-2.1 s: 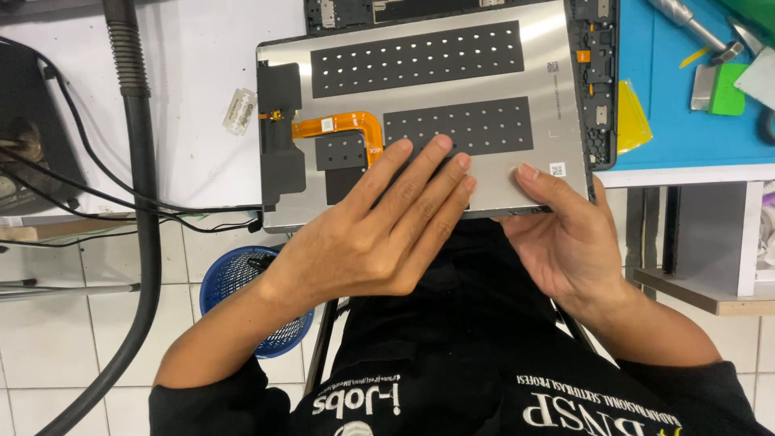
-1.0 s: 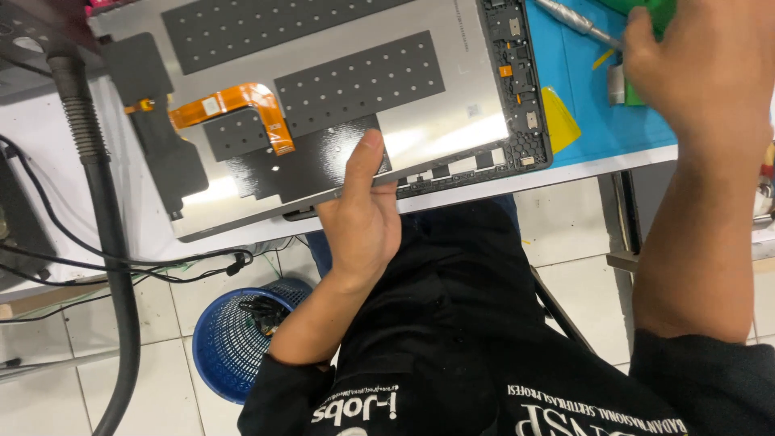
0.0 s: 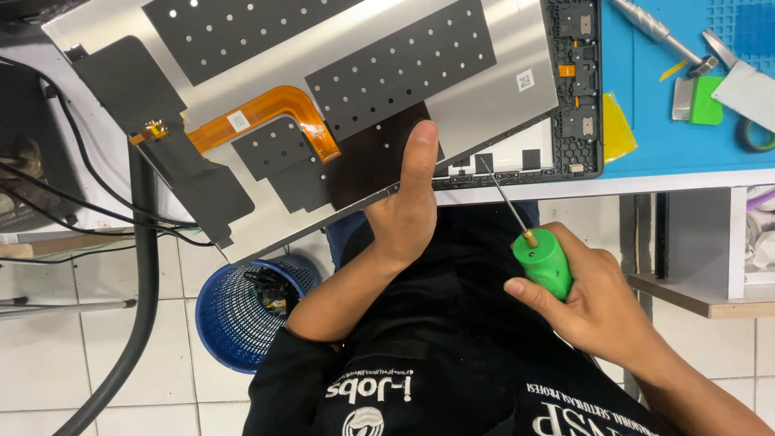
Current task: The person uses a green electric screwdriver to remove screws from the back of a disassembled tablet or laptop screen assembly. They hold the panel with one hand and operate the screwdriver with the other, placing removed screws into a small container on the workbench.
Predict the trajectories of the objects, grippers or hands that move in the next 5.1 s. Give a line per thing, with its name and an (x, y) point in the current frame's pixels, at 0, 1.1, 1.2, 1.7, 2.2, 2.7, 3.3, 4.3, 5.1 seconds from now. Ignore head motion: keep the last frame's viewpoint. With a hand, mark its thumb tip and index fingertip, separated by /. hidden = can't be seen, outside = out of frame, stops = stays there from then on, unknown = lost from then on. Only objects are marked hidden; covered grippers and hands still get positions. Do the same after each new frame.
silver-backed tablet display panel: (325, 82) (334, 77) (333, 72) (333, 77) (346, 69) (348, 70) (345, 75) (367, 68) (395, 22)
green electric screwdriver: (542, 260) (568, 243) (573, 250) (568, 240) (564, 242) (590, 228) (588, 230) (617, 227) (606, 248)
left hand: (429, 128)/(428, 130) (429, 131)/(409, 111) (425, 129)/(404, 105) (430, 131)/(414, 119) (428, 129)/(415, 116) (429, 133)/(409, 115) (427, 136)/(399, 107) (423, 140)/(382, 100) (411, 89)/(366, 25)
right hand: (510, 282)/(521, 256) (533, 256)/(561, 227) (536, 265)/(564, 236) (534, 251)/(566, 220) (531, 257)/(566, 220) (553, 236)/(592, 206) (549, 241)/(590, 208) (572, 237)/(612, 209) (567, 272)/(579, 225)

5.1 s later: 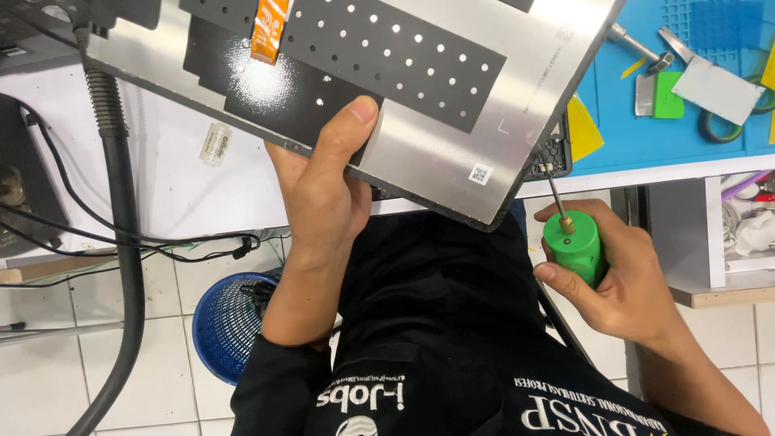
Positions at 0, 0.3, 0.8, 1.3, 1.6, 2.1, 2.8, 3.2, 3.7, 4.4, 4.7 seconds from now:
silver-backed tablet display panel: (345, 42) (335, 42) (313, 48) (304, 54) (307, 53) (319, 55) (332, 55) (327, 55) (328, 57) (332, 56) (336, 60)
green electric screwdriver: (574, 246) (560, 250) (562, 252) (561, 250) (566, 244) (571, 239) (587, 231) (578, 238) (580, 235) (584, 232) (591, 228)
left hand: (365, 104)/(319, 46) (360, 100)/(307, 48) (350, 109)/(278, 49) (350, 110)/(291, 58) (353, 110)/(291, 56) (356, 114)/(312, 67) (359, 122)/(307, 68) (356, 124)/(304, 71) (358, 126)/(306, 71) stops
right hand: (538, 272)/(549, 224) (526, 270)/(544, 222) (529, 273)/(543, 230) (530, 268)/(545, 227) (533, 261)/(550, 220) (538, 255)/(556, 213) (551, 245)/(575, 201) (543, 253)/(561, 210) (545, 251)/(565, 208) (549, 247)/(569, 203) (554, 242)/(579, 196)

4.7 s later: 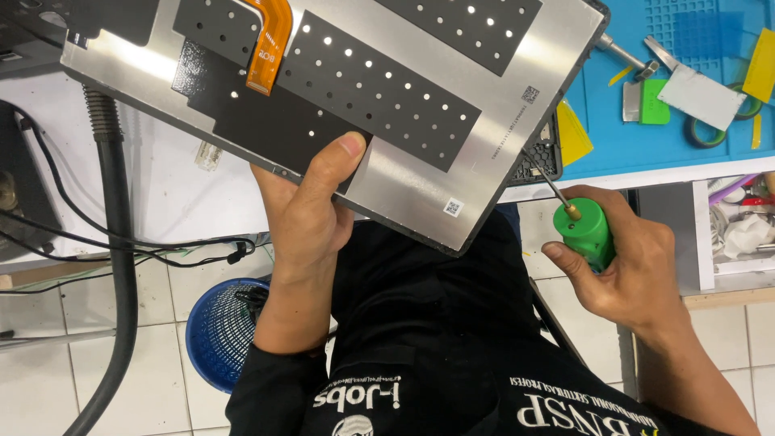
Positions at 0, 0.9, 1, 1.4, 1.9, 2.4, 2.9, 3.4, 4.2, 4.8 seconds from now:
silver-backed tablet display panel: (332, 67) (333, 68) (333, 67) (332, 68) (328, 70) (325, 71) (314, 77) (306, 84) (306, 72) (310, 73)
green electric screwdriver: (584, 231) (601, 231) (601, 231) (604, 231) (600, 233) (594, 239) (605, 237) (598, 242) (574, 262) (579, 251)
left hand: (353, 136)/(300, 78) (349, 155)/(296, 84) (350, 155)/(297, 83) (349, 153)/(294, 82) (351, 157)/(290, 86) (344, 159)/(287, 89) (342, 166)/(283, 94) (342, 173)/(259, 101) (336, 158)/(275, 93) (340, 159)/(290, 98)
right hand: (548, 245)/(571, 199) (564, 241)/(590, 228) (563, 241)/(590, 229) (565, 243)/(588, 226) (563, 242)/(588, 230) (558, 251)/(579, 236) (567, 250)/(591, 232) (562, 257)/(579, 233) (543, 280)/(554, 245) (546, 268)/(561, 240)

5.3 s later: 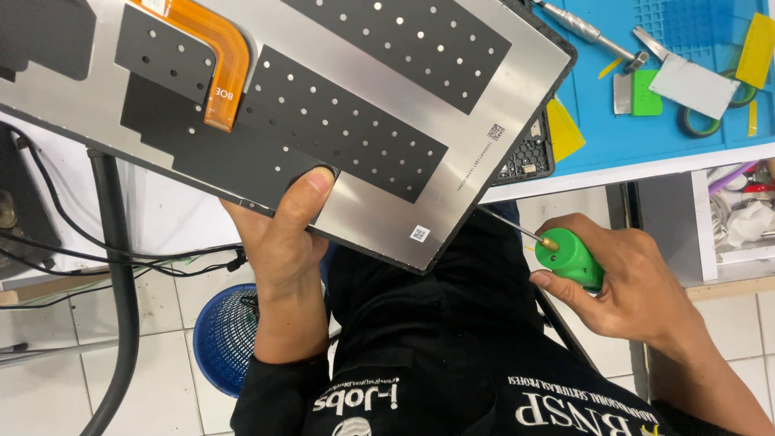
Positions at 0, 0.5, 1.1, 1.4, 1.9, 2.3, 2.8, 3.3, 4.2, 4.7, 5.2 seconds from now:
silver-backed tablet display panel: (288, 85) (287, 79) (287, 80) (285, 79) (288, 82) (270, 74) (362, 49) (369, 53) (352, 65) stops
green electric screwdriver: (569, 257) (569, 255) (568, 255) (565, 257) (568, 257) (572, 254) (598, 237) (576, 244) (489, 307) stops
tiny black lump of adhesive: hidden hidden hidden hidden hidden hidden (559, 137) (554, 140) (449, 166) (404, 194) (329, 182)
left hand: (322, 170)/(259, 108) (322, 164)/(268, 105) (324, 164)/(266, 106) (325, 164)/(251, 98) (326, 165)/(256, 100) (316, 159)/(242, 100) (350, 116)/(349, 87) (347, 110)/(304, 116) (458, 228)/(450, 223) (392, 222)/(409, 221) (280, 252)/(288, 272)
right hand: (535, 280)/(546, 244) (537, 274)/(548, 244) (537, 275)/(549, 241) (535, 277)/(546, 243) (537, 275)/(549, 242) (542, 273)/(554, 238) (553, 254)/(574, 219) (534, 260)/(541, 228) (456, 325)/(445, 290) (449, 330)/(443, 290) (452, 318)/(445, 282)

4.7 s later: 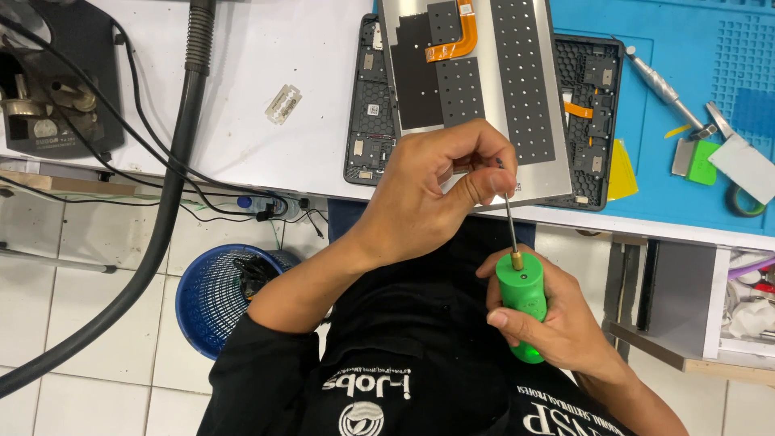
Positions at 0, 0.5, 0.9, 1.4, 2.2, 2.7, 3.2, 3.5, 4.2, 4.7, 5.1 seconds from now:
silver-backed tablet display panel: (470, 44) (470, 44) (470, 44) (470, 44) (471, 86) (484, 79) (464, 56) (424, 41) (429, 43) stops
green electric screwdriver: (523, 299) (531, 294) (537, 282) (570, 263) (552, 258) (561, 264) (607, 273) (592, 270) (585, 274) (584, 274) (567, 285)
tiny black lump of adhesive: (500, 165) (426, 140) (377, 124) (327, 107) stops
left hand: (512, 172)/(507, 186) (419, 163)/(393, 195) (266, 89)/(272, 66) (372, 149)/(369, 187) (431, 207)/(446, 206) (442, 226)/(439, 165) (498, 154)/(490, 125) (505, 137)/(495, 116) (505, 144)/(490, 107) (505, 143)/(491, 106) (505, 136)/(494, 114)
right hand: (485, 312)/(483, 278) (498, 298)/(492, 267) (502, 286)/(502, 254) (543, 251)/(535, 225) (533, 257)/(526, 181) (514, 278)/(531, 191) (580, 277)/(578, 234) (555, 276)/(566, 254) (548, 283)/(558, 257) (548, 282)/(556, 257) (534, 293)/(541, 261)

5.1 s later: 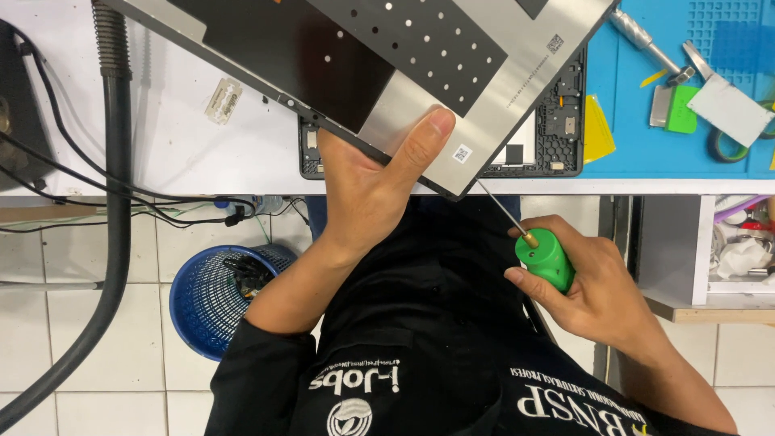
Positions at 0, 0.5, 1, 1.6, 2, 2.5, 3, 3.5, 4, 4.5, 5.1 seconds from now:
silver-backed tablet display panel: (363, 15) (370, 19) (369, 15) (336, 23) (346, 18) (336, 20) (343, 19) (340, 19) (338, 20) (317, 15) (243, 22)
left hand: (449, 116)/(435, 90) (452, 120)/(438, 89) (449, 113)/(445, 90) (453, 117)/(452, 118) (456, 119)/(443, 105) (454, 115)/(441, 127) (454, 119)/(439, 99) (450, 117)/(436, 93) (450, 118)/(443, 107) (444, 117)/(426, 92) (428, 114)/(409, 137)

